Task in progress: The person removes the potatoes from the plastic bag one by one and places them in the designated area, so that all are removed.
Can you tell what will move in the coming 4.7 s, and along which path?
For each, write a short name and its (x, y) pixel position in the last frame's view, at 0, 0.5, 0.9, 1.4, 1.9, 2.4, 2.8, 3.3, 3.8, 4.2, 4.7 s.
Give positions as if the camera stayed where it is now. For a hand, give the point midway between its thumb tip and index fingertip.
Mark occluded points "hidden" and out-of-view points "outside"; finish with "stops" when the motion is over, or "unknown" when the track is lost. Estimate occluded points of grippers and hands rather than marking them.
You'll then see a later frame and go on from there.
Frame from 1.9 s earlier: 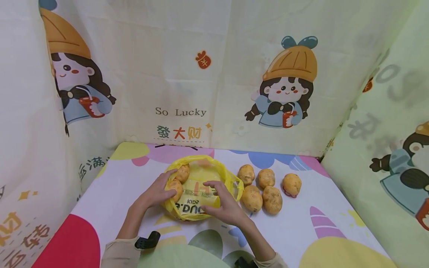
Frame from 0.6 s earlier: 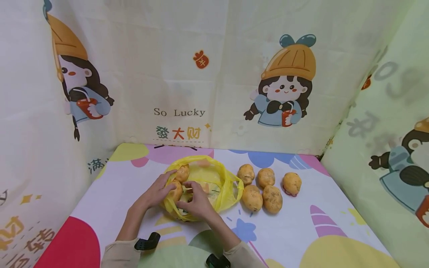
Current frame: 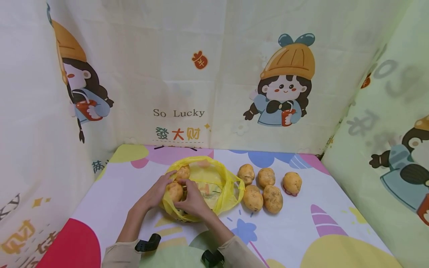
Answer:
yellow-brown potato: (175, 191) (175, 191) (175, 193) (180, 194) (188, 197) (195, 199) (203, 200) (214, 202) (228, 203) (236, 205) (249, 204)
right hand: (173, 194) (173, 195) (174, 196) (179, 196) (186, 198) (194, 200) (202, 202) (214, 205) (228, 207) (236, 210) (249, 209)

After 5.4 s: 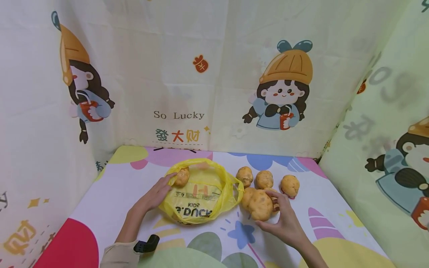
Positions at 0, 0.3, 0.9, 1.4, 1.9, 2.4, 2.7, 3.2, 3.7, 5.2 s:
yellow-brown potato: (260, 205) (267, 205) (286, 204) (293, 206) stops
right hand: (263, 210) (271, 210) (289, 208) (295, 209) (294, 209) (294, 208) (294, 207) (293, 202) (282, 194) (234, 186)

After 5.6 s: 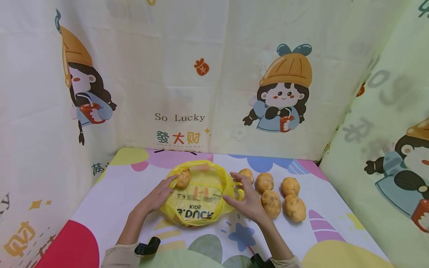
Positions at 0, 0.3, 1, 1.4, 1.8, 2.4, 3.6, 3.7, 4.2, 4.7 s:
right hand: (227, 187) (223, 187) (205, 188) (201, 189) (197, 188) (192, 186) (186, 181) (186, 181) stops

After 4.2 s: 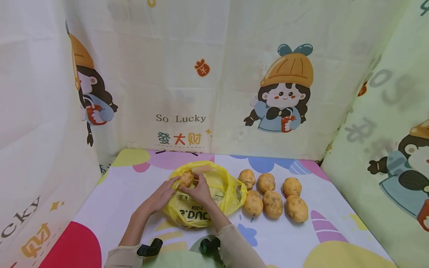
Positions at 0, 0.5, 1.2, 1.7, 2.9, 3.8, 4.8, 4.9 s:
yellow-brown potato: (186, 179) (186, 179) (186, 179) (187, 181) (195, 186) (207, 189) (222, 193) (224, 193)
right hand: (185, 182) (184, 182) (185, 182) (186, 184) (196, 191) (209, 195) (225, 201) (227, 201)

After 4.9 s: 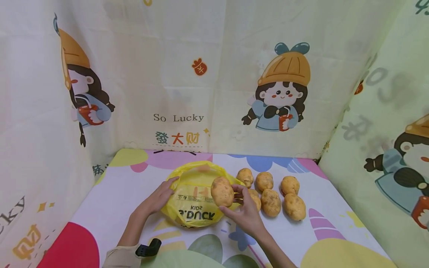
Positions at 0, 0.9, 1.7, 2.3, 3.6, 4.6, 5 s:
yellow-brown potato: (223, 192) (243, 192) (261, 192) (276, 193) (304, 195) (319, 206) (319, 209)
right hand: (226, 200) (247, 199) (265, 197) (282, 196) (310, 201) (327, 212) (327, 214)

